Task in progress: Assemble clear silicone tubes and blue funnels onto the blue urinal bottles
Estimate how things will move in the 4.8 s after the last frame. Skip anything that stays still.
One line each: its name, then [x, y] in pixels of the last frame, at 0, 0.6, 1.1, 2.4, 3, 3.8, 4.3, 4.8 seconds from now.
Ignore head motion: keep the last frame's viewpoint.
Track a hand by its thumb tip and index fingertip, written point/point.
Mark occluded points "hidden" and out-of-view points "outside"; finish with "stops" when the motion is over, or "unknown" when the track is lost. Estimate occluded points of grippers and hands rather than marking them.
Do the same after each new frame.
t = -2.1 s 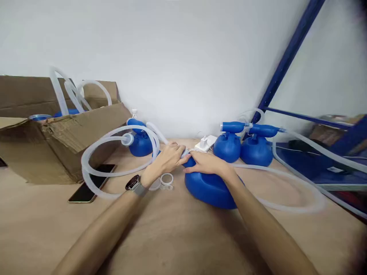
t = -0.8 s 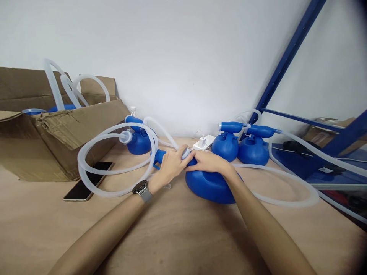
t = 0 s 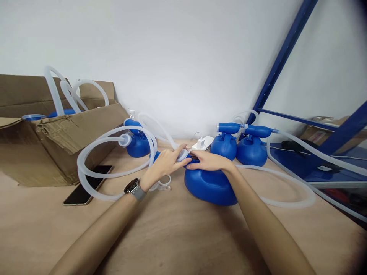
blue urinal bottle: [209, 185] [209, 185] [209, 186] [209, 186] [214, 186] [212, 186] [216, 185] [212, 184]
clear silicone tube with connector: [163, 131] [163, 130] [163, 131] [161, 139] [164, 154] stops
white silicone ring: [183, 157] [183, 157] [183, 157] [183, 157] [187, 158] [183, 160] [162, 143] [163, 157]
left hand: [190, 159]/[186, 145] [172, 158]/[183, 150] [175, 162]/[185, 147] [170, 159]/[170, 139] [187, 166]/[178, 165] [184, 170]/[172, 167] [166, 150]/[157, 150] [164, 166]/[158, 163]
right hand: [186, 167]/[182, 159] [182, 167]/[180, 158] [180, 164]/[185, 160] [180, 170]/[180, 157] [180, 171]/[176, 154] [180, 175]/[176, 160] [183, 174]/[180, 163] [182, 170]/[183, 157]

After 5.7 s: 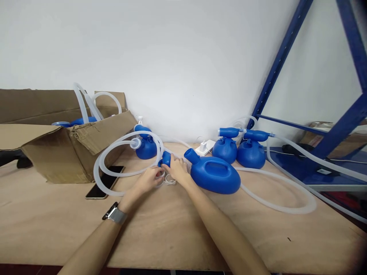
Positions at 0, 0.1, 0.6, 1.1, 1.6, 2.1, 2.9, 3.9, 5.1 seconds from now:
blue funnel with handle: [166, 159] [166, 159] [185, 167] [183, 170] [186, 170] [187, 172] [179, 190] [187, 176] [200, 171]
white silicone ring: [162, 173] [161, 174] [160, 166] [164, 165] [169, 168] [172, 172] [161, 193] [173, 173] [182, 160]
clear cap with tether loop: [160, 182] [160, 182] [160, 182] [160, 182] [160, 182] [160, 182] hidden [162, 179] [184, 158]
left hand: [164, 178]/[164, 177] [164, 175]/[164, 174] [159, 159]/[157, 159] [165, 166]/[164, 162] [169, 172]/[172, 163] [173, 175]/[173, 166] [163, 178]/[177, 178] [167, 180]/[170, 173] [198, 165]/[193, 157]
right hand: [165, 164]/[172, 156] [166, 164]/[172, 155] [194, 164]/[194, 158] [192, 170]/[193, 166] [191, 170]/[193, 165] [192, 171]/[194, 166] [182, 198]/[179, 183] [193, 169]/[187, 171] [196, 180]/[192, 163]

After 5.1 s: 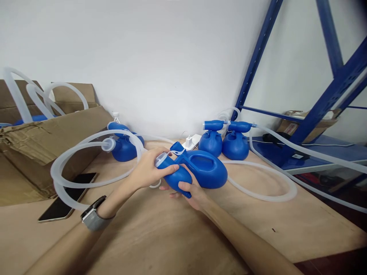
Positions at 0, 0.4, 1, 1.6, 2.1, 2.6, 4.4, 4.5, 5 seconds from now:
blue funnel with handle: [175, 176] [180, 177] [177, 177] [171, 184] [166, 178] [172, 188] [160, 184] [153, 179] [137, 171]
clear cap with tether loop: [162, 158] [169, 161] [166, 163] [160, 166] [158, 164] [167, 176] [152, 170] [144, 163] [127, 157]
left hand: [178, 165]/[174, 156] [181, 164]/[183, 149] [150, 135]/[169, 146] [177, 163]/[177, 164] [165, 164]/[164, 166] [174, 177]/[177, 176] [158, 183]/[164, 165] [153, 176]/[157, 160] [140, 164]/[137, 159]
right hand: [176, 183]/[174, 162] [178, 186]/[180, 163] [182, 181]/[171, 166] [168, 192]/[167, 168] [180, 172]/[178, 161] [178, 176]/[177, 169] [175, 171]/[174, 167] [172, 174]/[172, 164] [160, 203]/[155, 191]

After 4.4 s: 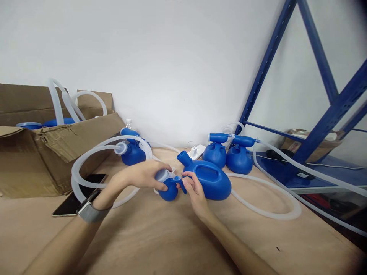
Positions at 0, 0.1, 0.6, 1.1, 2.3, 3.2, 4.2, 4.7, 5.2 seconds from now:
blue urinal bottle: [208, 180] [208, 180] [208, 180] [208, 180] [204, 181] [199, 179] stops
clear silicone tube with connector: [161, 159] [161, 159] [161, 159] [161, 159] [161, 159] [161, 159] [161, 159] [164, 163] [166, 167]
blue funnel with handle: [168, 189] [162, 184] [146, 176] [153, 190] [168, 186] stops
white silicone ring: [157, 191] [157, 191] [157, 191] [174, 186] [179, 162] [176, 158] [173, 162] [173, 163] [176, 157]
clear cap with tether loop: [162, 176] [155, 169] [139, 161] [137, 187] [152, 185] stops
left hand: [166, 189]/[171, 172] [163, 181]/[165, 167] [150, 169]/[146, 164] [154, 185]/[150, 176] [183, 168]/[187, 151] [184, 162]/[182, 154] [172, 142]/[181, 152] [175, 151]/[179, 153] [164, 167]/[168, 168]
right hand: [183, 178]/[181, 175] [179, 181]/[179, 172] [164, 209]/[160, 198] [178, 186]/[176, 189] [189, 161]/[185, 156] [190, 169]/[186, 161] [190, 172]/[185, 162] [190, 172]/[185, 163] [191, 168]/[188, 160]

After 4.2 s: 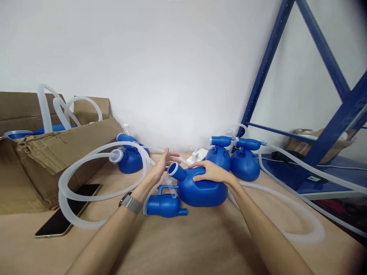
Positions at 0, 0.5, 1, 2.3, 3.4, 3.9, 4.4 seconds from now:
clear silicone tube with connector: [154, 163] [160, 170] [165, 175] [152, 155] [149, 151] [153, 153] [155, 152]
left hand: [171, 147]/[182, 157] [175, 157]/[179, 158] [163, 175]/[168, 175] [171, 164]/[175, 163] [174, 161]/[171, 166] [169, 170]/[169, 171] [176, 162]/[178, 164]
right hand: [192, 180]/[186, 169] [191, 181]/[185, 170] [193, 176]/[189, 166] [196, 175]/[193, 166] [193, 179]/[192, 165] [199, 162]/[193, 165] [192, 165]/[191, 166]

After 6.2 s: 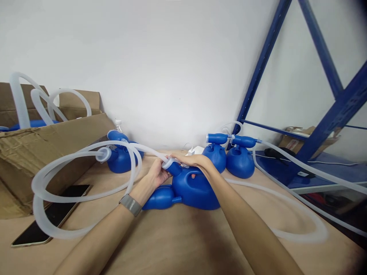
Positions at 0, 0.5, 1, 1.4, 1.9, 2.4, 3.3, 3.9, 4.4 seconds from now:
left hand: [169, 157]/[170, 158] [171, 156]/[171, 156] [169, 159]/[168, 159] [167, 169]/[169, 165] [174, 165]/[170, 166] [174, 160]/[171, 166] [175, 159]/[166, 166] [180, 162]/[179, 164] [178, 160]/[177, 163]
right hand: [167, 152]/[170, 161] [166, 152]/[170, 162] [177, 155]/[182, 166] [176, 162]/[179, 164] [178, 161]/[180, 164] [177, 160]/[180, 165] [184, 165]/[180, 162] [181, 168]/[179, 164] [181, 168]/[179, 168]

